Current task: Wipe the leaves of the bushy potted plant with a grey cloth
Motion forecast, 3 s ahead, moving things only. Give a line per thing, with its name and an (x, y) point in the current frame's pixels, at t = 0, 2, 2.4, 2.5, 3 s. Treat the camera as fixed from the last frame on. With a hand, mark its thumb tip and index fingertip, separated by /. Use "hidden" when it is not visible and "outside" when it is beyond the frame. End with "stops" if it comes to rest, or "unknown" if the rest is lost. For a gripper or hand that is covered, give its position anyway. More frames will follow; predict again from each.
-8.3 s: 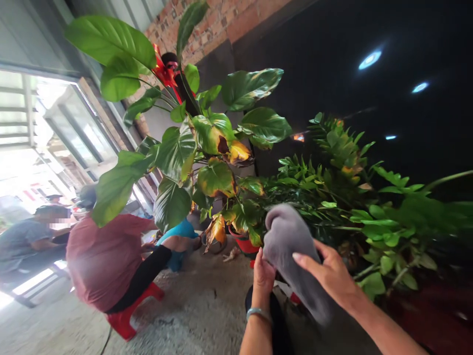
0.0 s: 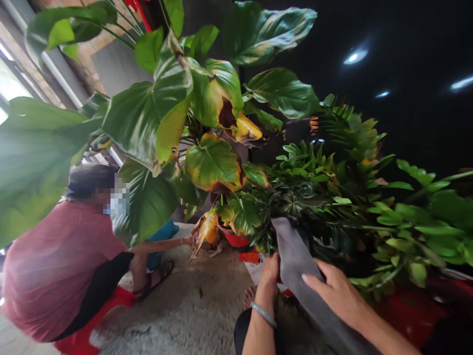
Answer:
grey cloth: (305, 274) (331, 306) (331, 277) (333, 267) hidden
left hand: (280, 248)/(284, 255) (301, 307)/(299, 276) (315, 282)/(297, 257) (314, 268)/(302, 252) (289, 227)/(292, 219)
right hand: (305, 268)/(298, 269) (340, 305)/(310, 264) (338, 301)/(324, 268) (334, 277)/(316, 247) unknown

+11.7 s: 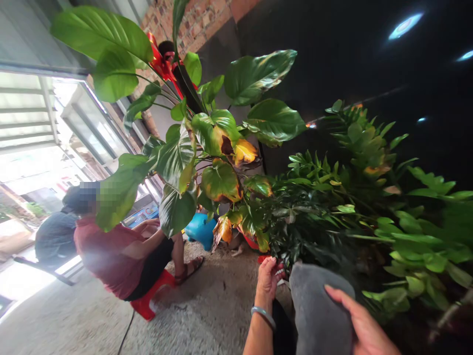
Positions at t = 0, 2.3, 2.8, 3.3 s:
grey cloth: (321, 308) (263, 226) (270, 246) (289, 266)
right hand: (327, 286)/(327, 289) (267, 235)/(261, 226) (273, 250)/(265, 244) (285, 261)/(278, 256)

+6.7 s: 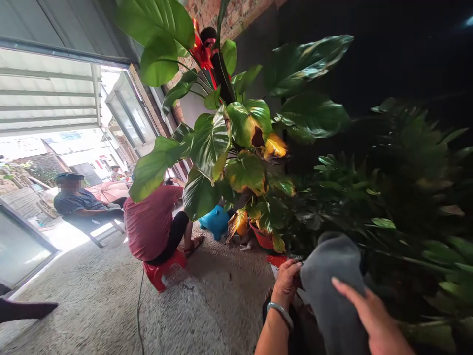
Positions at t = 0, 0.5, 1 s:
grey cloth: (335, 290) (339, 282) (321, 261)
right hand: (330, 274)/(330, 276) (336, 263)/(333, 268) (319, 262)/(314, 261)

